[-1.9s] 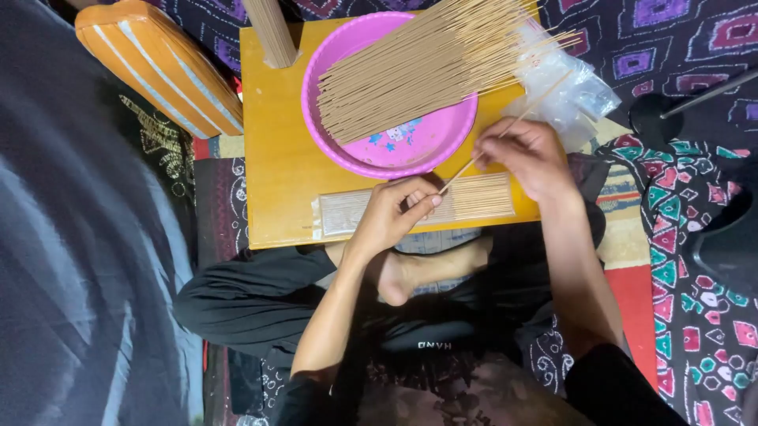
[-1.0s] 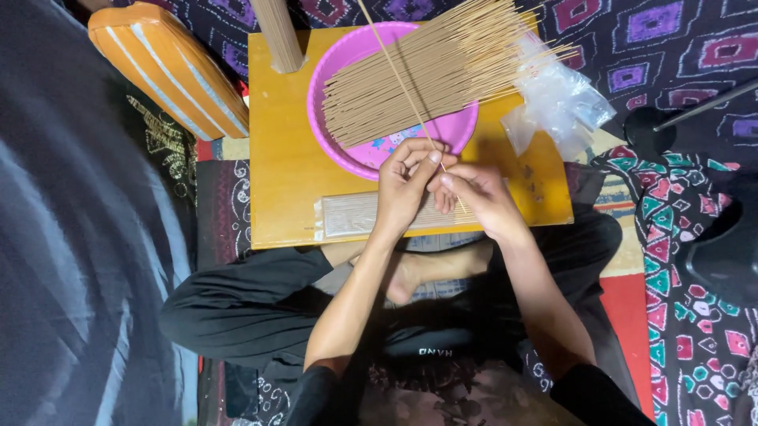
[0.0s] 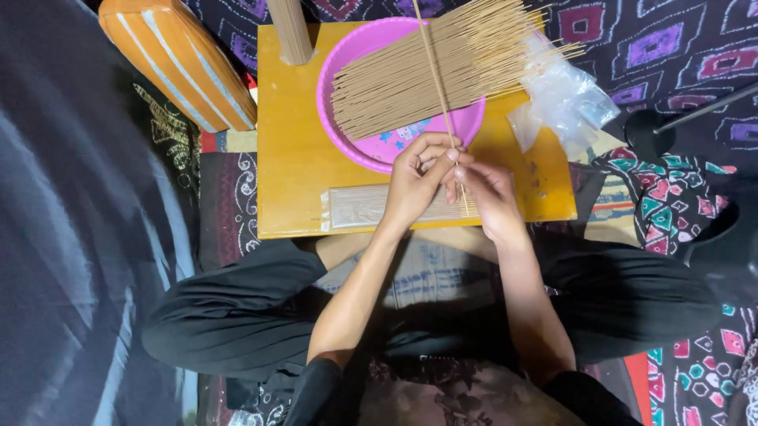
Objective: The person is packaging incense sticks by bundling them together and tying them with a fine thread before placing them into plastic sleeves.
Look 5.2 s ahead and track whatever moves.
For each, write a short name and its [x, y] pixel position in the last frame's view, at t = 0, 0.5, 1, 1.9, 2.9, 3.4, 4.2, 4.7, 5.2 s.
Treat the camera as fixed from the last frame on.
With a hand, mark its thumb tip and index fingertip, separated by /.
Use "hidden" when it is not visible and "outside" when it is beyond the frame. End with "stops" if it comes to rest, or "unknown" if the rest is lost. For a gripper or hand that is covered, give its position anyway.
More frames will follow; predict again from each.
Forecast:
single incense stick: [441, 95] [451, 97] [436, 97] [441, 86] [432, 93] [401, 92] [458, 157] [593, 208] [584, 209]
left hand: [453, 151]/[458, 140] [458, 154]/[460, 142] [436, 79]/[441, 71] [445, 139]/[444, 128] outside [378, 74]/[379, 72] [454, 156]/[450, 155] [500, 214]/[501, 198] [498, 205]/[498, 198]
right hand: [451, 168]/[442, 181] [454, 171]/[445, 178] [446, 179]/[437, 186] [444, 148]/[440, 157] [449, 165]/[445, 157] [468, 148]/[467, 139] [550, 159]/[546, 147] [695, 212]/[689, 200] [682, 222]/[669, 206]

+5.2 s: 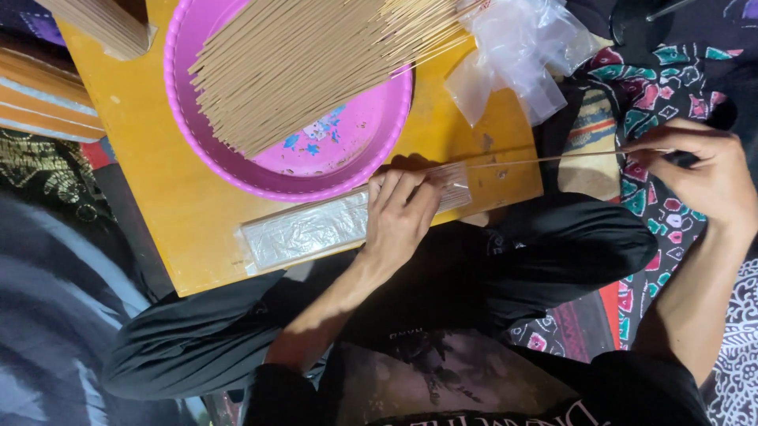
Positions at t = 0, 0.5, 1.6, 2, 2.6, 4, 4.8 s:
single incense stick: [539, 160] [481, 167] [449, 169] [450, 166] [438, 173] hidden hidden
left hand: [437, 191]/[436, 183] [372, 236]/[365, 212] [348, 245]/[340, 210] [347, 246]/[339, 211] [346, 247]/[338, 212] [344, 240]/[345, 210] [346, 237]/[348, 207]
right hand: [644, 164]/[630, 147] [583, 167]/[572, 155] [554, 172]/[552, 161] [551, 157]/[553, 147] [534, 168]/[534, 157] [445, 196]/[440, 192] [447, 189]/[441, 180]

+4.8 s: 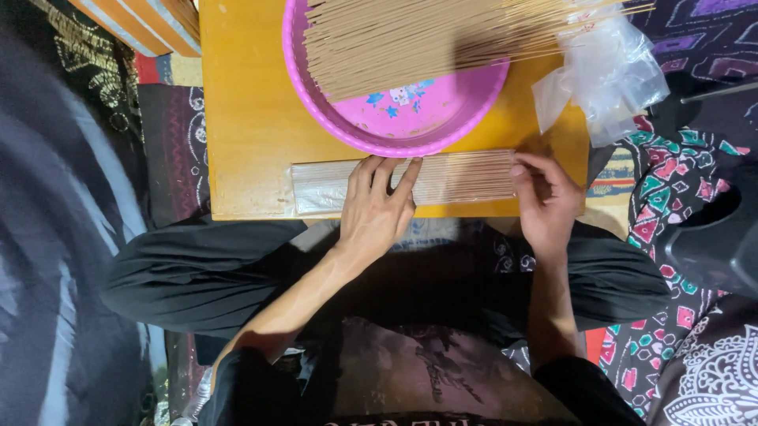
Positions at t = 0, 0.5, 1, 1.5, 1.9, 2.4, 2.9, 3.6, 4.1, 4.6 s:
left hand: [407, 188]/[419, 159] [408, 189]/[422, 158] [429, 219]/[422, 162] [418, 215]/[413, 163] [404, 213]/[395, 158] [398, 214]/[395, 158] [402, 214]/[394, 158] [412, 219]/[393, 158] [407, 218]/[401, 162] [408, 121]/[410, 88]
right hand: [515, 166]/[513, 156] [515, 166]/[517, 157] [423, 208]/[440, 162] [384, 220]/[405, 163] [438, 203]/[456, 154] [372, 226]/[393, 168] [419, 205]/[440, 154] [438, 198]/[465, 150] [465, 201]/[490, 155] [558, 72]/[548, 60]

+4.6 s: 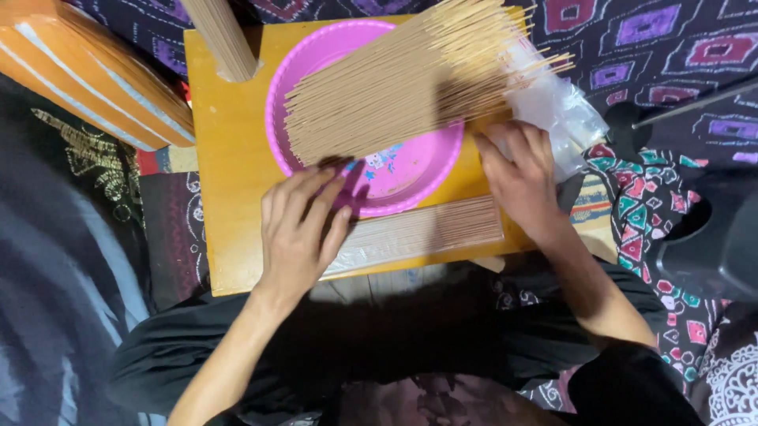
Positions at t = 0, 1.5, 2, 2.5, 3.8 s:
single incense stick: hidden [321, 75] [354, 127] [345, 75] [350, 91]
left hand: [352, 208]/[348, 180] [374, 132]/[372, 122] [244, 54]/[248, 54] [333, 101]/[332, 81] [287, 75]/[283, 65]
right hand: [479, 145]/[469, 136] [381, 144]/[389, 148] [399, 164]/[410, 170] [395, 149]/[399, 154] [390, 161]/[395, 158]

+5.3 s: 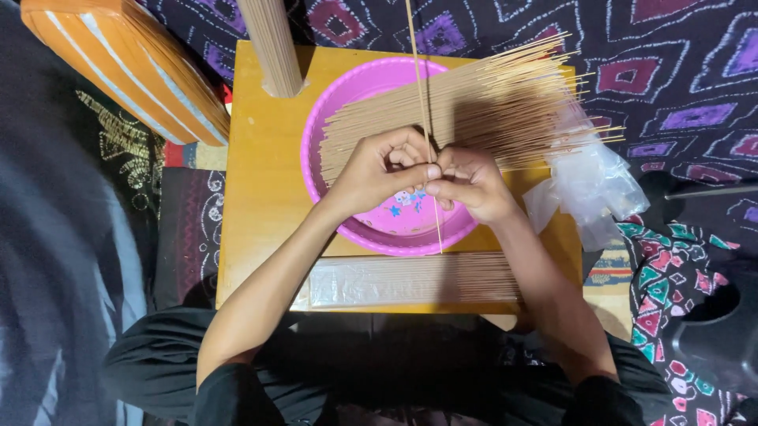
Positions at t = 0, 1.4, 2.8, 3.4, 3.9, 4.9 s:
single incense stick: [424, 118] [451, 124] [341, 171] [471, 140] [406, 191] [435, 176]
left hand: [435, 173]/[432, 159] [435, 207]/[424, 187] [322, 259]/[324, 261] [436, 198]/[431, 194] [346, 242]/[342, 244] [437, 182]/[431, 181]
right hand: [429, 188]/[436, 183] [434, 177]/[433, 177] [467, 150]/[443, 139] [436, 183]/[431, 176] [456, 157]/[447, 150] [439, 179]/[436, 167]

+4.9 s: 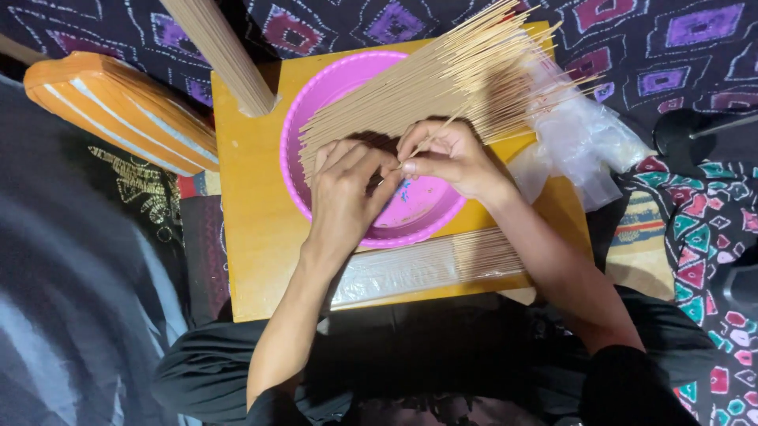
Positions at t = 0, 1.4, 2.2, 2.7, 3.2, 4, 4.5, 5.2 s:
single incense stick: [400, 166] [416, 126] [407, 153] [393, 166] [390, 164] [338, 144] [438, 109] [417, 125]
left hand: [400, 172]/[392, 172] [344, 193]/[330, 188] [365, 170]/[362, 173] [391, 175]/[393, 174] [379, 171]/[380, 164] [325, 211]/[327, 199] [402, 187]/[409, 184] [404, 196]/[410, 202]
right hand: [407, 167]/[405, 155] [418, 168]/[406, 137] [420, 155]/[420, 147] [407, 164]/[407, 156] [411, 158]/[410, 150] [417, 159]/[396, 144] [406, 175]/[401, 166] [406, 182]/[399, 173]

